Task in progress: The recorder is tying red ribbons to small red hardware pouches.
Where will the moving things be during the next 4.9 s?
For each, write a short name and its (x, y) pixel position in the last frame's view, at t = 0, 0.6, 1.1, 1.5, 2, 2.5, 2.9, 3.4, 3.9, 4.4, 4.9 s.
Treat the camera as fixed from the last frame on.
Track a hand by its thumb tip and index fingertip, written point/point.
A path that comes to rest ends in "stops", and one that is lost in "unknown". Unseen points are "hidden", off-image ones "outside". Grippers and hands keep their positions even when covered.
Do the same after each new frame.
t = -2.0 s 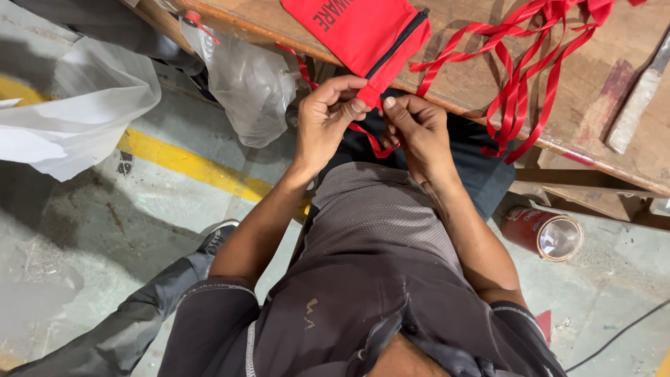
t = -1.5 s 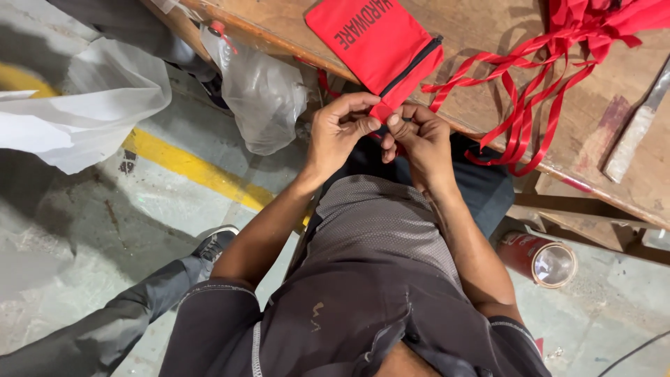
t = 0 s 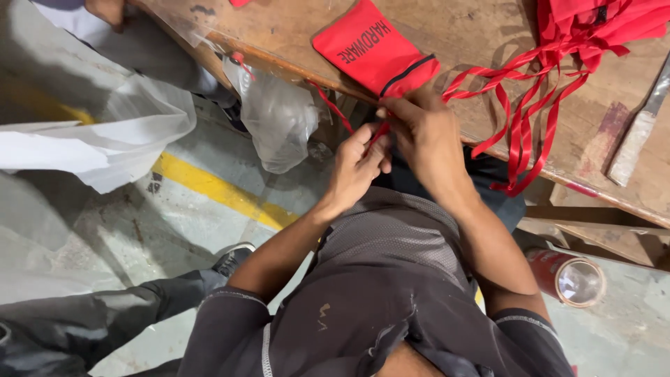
red HARDWARE zip pouch: (375, 52) (367, 101) (374, 210) (419, 102) (439, 194) (383, 171) (418, 195) (415, 177) (426, 160) (420, 178) (423, 181)
length of red ribbon: (377, 131) (402, 91) (387, 153) (423, 132) (429, 145) (424, 147) (425, 153) (425, 135) (433, 140) (420, 143) (428, 150)
left hand: (386, 138)/(393, 135) (361, 111)/(376, 116) (370, 128)/(383, 139) (409, 132)/(421, 135) (428, 150)/(433, 150) (423, 159)/(433, 138) (430, 149)/(437, 138) (413, 133)/(423, 139) (407, 140)/(411, 142) (417, 155)/(427, 156) (421, 166)/(427, 150)
right hand: (382, 117)/(380, 110) (415, 79)/(412, 88) (395, 162)/(394, 149) (422, 148)/(420, 143) (439, 127)/(442, 128) (431, 131)/(419, 138) (422, 139)/(411, 144) (412, 163)/(441, 130) (469, 144)/(467, 140) (429, 158)/(432, 139) (431, 143)/(430, 142)

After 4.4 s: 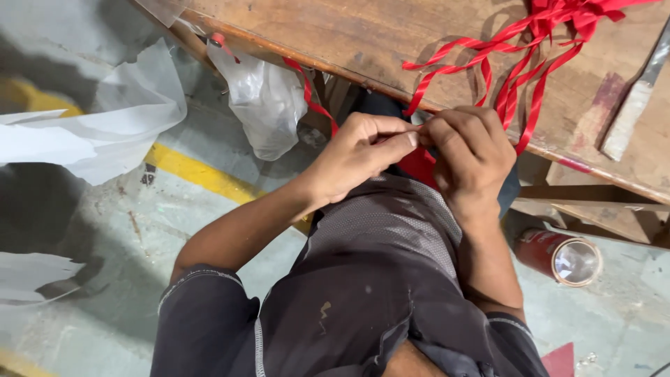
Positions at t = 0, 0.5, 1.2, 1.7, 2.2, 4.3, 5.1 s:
red HARDWARE zip pouch: (419, 165) (421, 169) (405, 165) (415, 161) (421, 154) (476, 115) (476, 115)
long knife with wrapped handle: (642, 87) (642, 87) (642, 87) (642, 87) (642, 87) hidden (509, 167)
length of red ribbon: (419, 129) (427, 137) (414, 139) (415, 142) (391, 157) (449, 104) (458, 122)
left hand: (416, 142)/(426, 142) (420, 153)/(426, 137) (407, 148)/(411, 131) (405, 150)/(421, 132) (398, 138)/(405, 143) (443, 107)/(450, 120) (451, 132)/(461, 141)
right hand: (428, 145)/(431, 125) (430, 129)/(430, 127) (416, 140)/(420, 126) (426, 130)/(418, 129) (393, 156)/(405, 130) unknown

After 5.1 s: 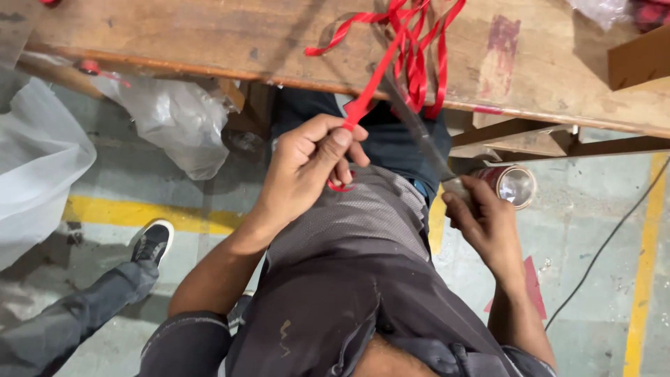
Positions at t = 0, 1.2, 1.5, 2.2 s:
long knife with wrapped handle: (424, 141) (421, 121) (408, 131) (449, 117)
length of red ribbon: (351, 120) (415, 113) (411, 135) (420, 98)
left hand: (346, 133)/(361, 137) (421, 117)/(438, 93) (413, 141)/(437, 123) (402, 77)/(408, 85)
right hand: (450, 195)/(457, 179) (457, 179)/(472, 160) (444, 190)/(456, 169) (476, 190)/(486, 173)

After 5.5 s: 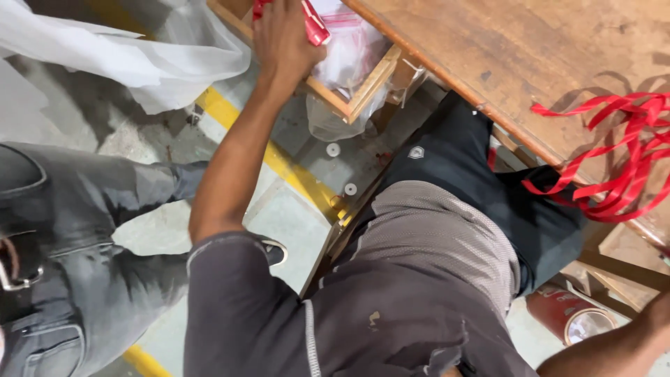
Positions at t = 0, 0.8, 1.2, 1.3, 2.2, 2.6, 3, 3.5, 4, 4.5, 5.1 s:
red ribbon spool with white core: hidden (423, 163) (357, 110) (298, 85) (356, 127) (409, 116) (443, 123) (465, 142) (463, 136) (459, 135) (395, 121)
plastic-wrapped pack of red ribbon spools: (311, 23) (440, 175) (427, 167) (417, 161) hidden hidden hidden hidden hidden hidden hidden
wooden drawer with red knob: (309, 58) (309, 58) (309, 58) (309, 58) (333, 55) (349, 33) stops
left hand: (323, 47)/(301, 4) (422, 181)/(426, 147) (337, 108)/(330, 89) (286, 85)/(276, 67) (345, 118)/(326, 78) (391, 110)/(393, 92) (417, 126)/(424, 114) (444, 153)/(447, 130) (442, 153)/(460, 136) (442, 154)/(463, 135) (383, 130)/(390, 108)

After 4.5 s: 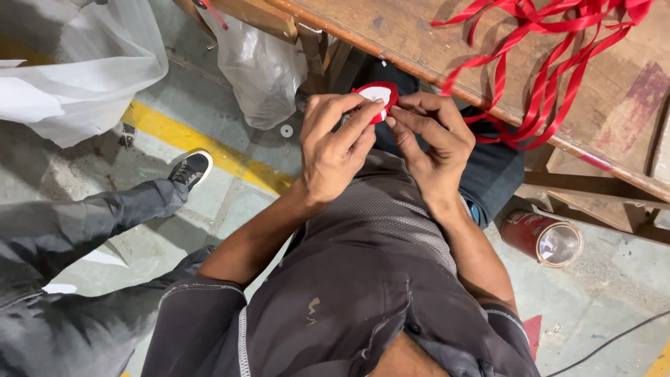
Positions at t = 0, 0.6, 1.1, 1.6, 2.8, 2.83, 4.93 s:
red ribbon spool with white core: (375, 101) (313, 99) (231, 28) (228, 27) (223, 36) (223, 36) hidden
wooden drawer with red knob: (246, 13) (246, 13) (246, 13) (236, 15) (195, 22) (195, 15) outside
left hand: (369, 122)/(380, 99) (309, 110)/(307, 85) (232, 32)/(226, 14) (217, 35)/(218, 21) (240, 68)/(191, 50) (243, 61)/(194, 40) (369, 142)/(369, 140)
right hand: (388, 123)/(396, 108) (421, 127)/(418, 128) (431, 106)/(427, 106) (403, 117)/(399, 122) (406, 127)/(400, 127) (409, 125)/(403, 125) unknown

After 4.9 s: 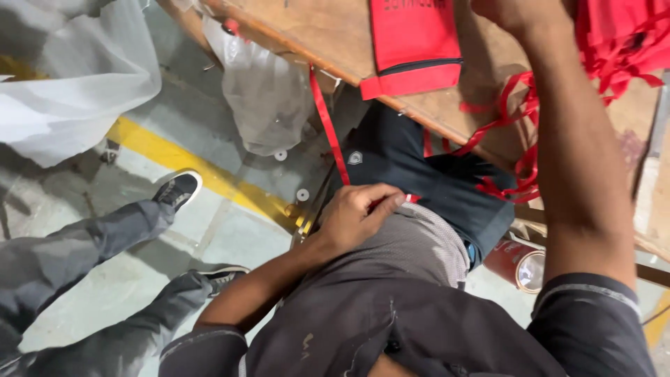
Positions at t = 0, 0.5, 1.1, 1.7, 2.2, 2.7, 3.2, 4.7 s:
red HARDWARE zip pouch: (415, 42) (395, 47) (420, 54) (417, 52) (416, 73) (409, 70) (409, 72) (411, 80)
left hand: (401, 197)/(400, 193) (407, 189)/(408, 188) (433, 174)/(438, 175) (418, 128)/(430, 126) (403, 150)/(408, 134) (408, 151)/(412, 136) (404, 149)/(406, 137) (406, 155)/(411, 140)

